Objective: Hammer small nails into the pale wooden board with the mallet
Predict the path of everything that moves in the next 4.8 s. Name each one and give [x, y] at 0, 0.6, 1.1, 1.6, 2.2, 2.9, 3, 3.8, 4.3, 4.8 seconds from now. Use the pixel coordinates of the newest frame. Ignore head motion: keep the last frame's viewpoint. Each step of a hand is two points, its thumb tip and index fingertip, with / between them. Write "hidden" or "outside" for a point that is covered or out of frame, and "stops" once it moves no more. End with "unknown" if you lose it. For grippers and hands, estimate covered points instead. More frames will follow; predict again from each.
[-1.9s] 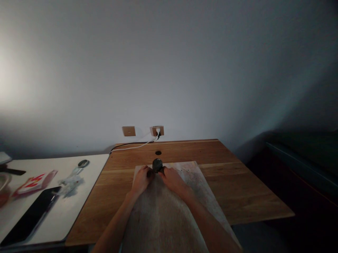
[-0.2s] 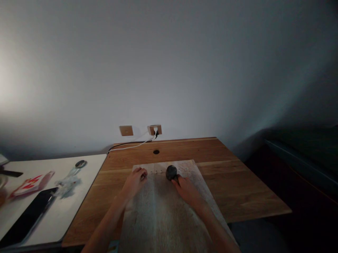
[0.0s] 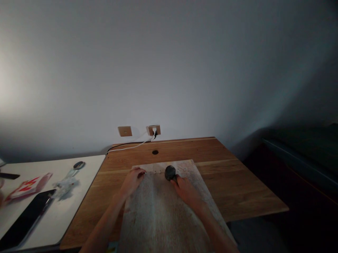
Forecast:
black-headed mallet with pale handle: [171, 174] [171, 174] [153, 168] [149, 169] [149, 172] [183, 195] [189, 199] [187, 201] stops
pale wooden board: [168, 205] [168, 205] [168, 205] [168, 205] [168, 205] [168, 205] [168, 205] [196, 199] [224, 189] [204, 194]
left hand: [143, 175]/[147, 174] [144, 174]/[146, 174] [144, 175]/[145, 175] [143, 176]/[145, 175] [142, 177]/[144, 175] [144, 175]/[144, 171] [142, 176]/[142, 171] [161, 205]/[161, 190] [198, 202]/[200, 191] [176, 204]/[178, 196]
right hand: [173, 181]/[173, 182] [173, 181]/[173, 182] [154, 174]/[156, 176] [150, 175]/[153, 175] [151, 178]/[152, 180] unknown

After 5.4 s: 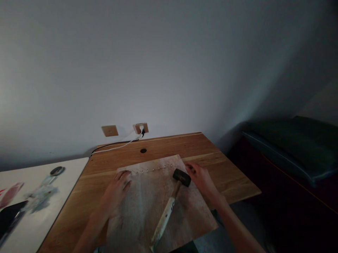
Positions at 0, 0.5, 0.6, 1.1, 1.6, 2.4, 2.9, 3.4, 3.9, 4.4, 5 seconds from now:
black-headed mallet with pale handle: [173, 197] [173, 197] [173, 197] [173, 197] [173, 197] [173, 197] [173, 197] [173, 197] [173, 197] [172, 198] [168, 185]
bunch of small nails: hidden hidden hidden hidden hidden hidden [144, 171] [153, 178] [156, 182] stops
left hand: [128, 182]/[132, 175] [132, 174]/[138, 172] [133, 174]/[138, 171] [137, 174]/[142, 176] [140, 172]/[142, 175] [142, 173]/[144, 177] [140, 172]/[144, 175] [147, 181]/[154, 180] [138, 211]/[144, 198] [137, 249]/[145, 229] outside/[145, 235]
right hand: [188, 168]/[185, 167] [170, 163]/[169, 166] [168, 165]/[167, 167] [162, 167]/[160, 169] [157, 168]/[156, 169] [151, 169]/[150, 172] [150, 170]/[148, 174] [157, 176]/[155, 180] [187, 189]/[184, 183] [184, 196]/[171, 194] [174, 177]/[162, 177]

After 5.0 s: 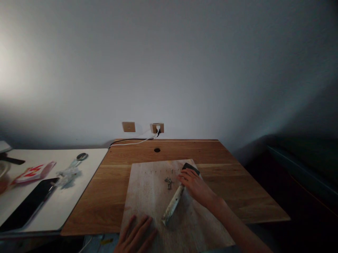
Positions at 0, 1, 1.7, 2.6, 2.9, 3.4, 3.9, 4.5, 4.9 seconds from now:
black-headed mallet with pale handle: [181, 188] [185, 188] [185, 188] [185, 188] [185, 188] [187, 190] [197, 194] [207, 200] [197, 198]
pale wooden board: [168, 201] [168, 201] [132, 190] [172, 201] [172, 203] [169, 198] stops
left hand: [147, 249]/[156, 232] [146, 248]/[153, 232] [88, 225]/[97, 213] [134, 228]/[135, 209] [137, 208]/[137, 201] [165, 193]/[174, 189] [179, 200]/[185, 197] [185, 191]/[186, 193] [178, 170]/[183, 169]
right hand: [187, 181]/[175, 178] [198, 198]/[195, 191] [165, 197]/[164, 188] [206, 202]/[205, 194] [210, 208]/[209, 199] [186, 187]/[187, 192] [192, 193]/[190, 195] [216, 202]/[206, 205] [207, 208]/[201, 210]

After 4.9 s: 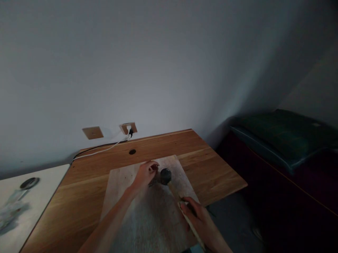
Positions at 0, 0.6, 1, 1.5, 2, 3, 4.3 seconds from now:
black-headed mallet with pale handle: [175, 193] [177, 194] [176, 195] [176, 195] [177, 195] [184, 175] [180, 178]
left hand: [154, 170]/[159, 167] [166, 166]/[168, 166] stops
right hand: [180, 203]/[177, 204] [176, 207]/[176, 202] [174, 209]/[176, 202] [172, 204]/[176, 199] [173, 204]/[177, 199] [178, 175]/[181, 183] [176, 180]/[176, 186]

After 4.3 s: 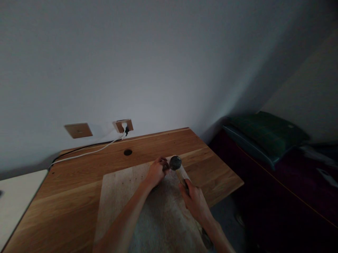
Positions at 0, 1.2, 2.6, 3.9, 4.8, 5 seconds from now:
black-headed mallet with pale handle: [182, 180] [182, 181] [185, 185] [186, 186] [177, 181] [176, 181]
left hand: [167, 170]/[170, 168] [165, 170]/[170, 168] [159, 172]/[160, 173] [158, 171]/[163, 168] [159, 172]/[164, 165] [158, 172]/[164, 163]
right hand: [181, 183]/[181, 190] [181, 184]/[180, 190] [185, 190]/[182, 193] [184, 190]/[183, 194] [175, 184]/[175, 191] [175, 184]/[174, 190]

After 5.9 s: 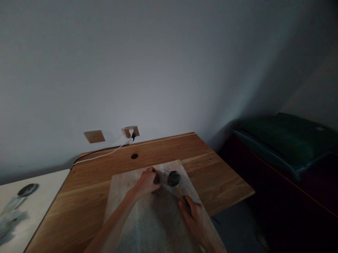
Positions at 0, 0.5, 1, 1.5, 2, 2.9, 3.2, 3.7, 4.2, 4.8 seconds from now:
black-headed mallet with pale handle: [181, 195] [182, 194] [182, 195] [172, 184] [170, 185] [178, 194] [179, 193] [179, 194] [179, 194] [166, 186]
left hand: [159, 184]/[158, 183] [153, 177]/[158, 174] [154, 178]/[159, 174] [155, 177]/[158, 175] [156, 177]/[159, 176] [154, 188]/[159, 191] [153, 189]/[157, 191] [148, 177]/[151, 177] stops
right hand: [181, 200]/[180, 206] [182, 199]/[183, 209] [181, 200]/[182, 209] [171, 187]/[172, 194] [170, 190]/[169, 194] [178, 200]/[177, 206] [179, 199]/[178, 204] [179, 198]/[179, 206] [179, 198]/[178, 204] [165, 191]/[165, 197]

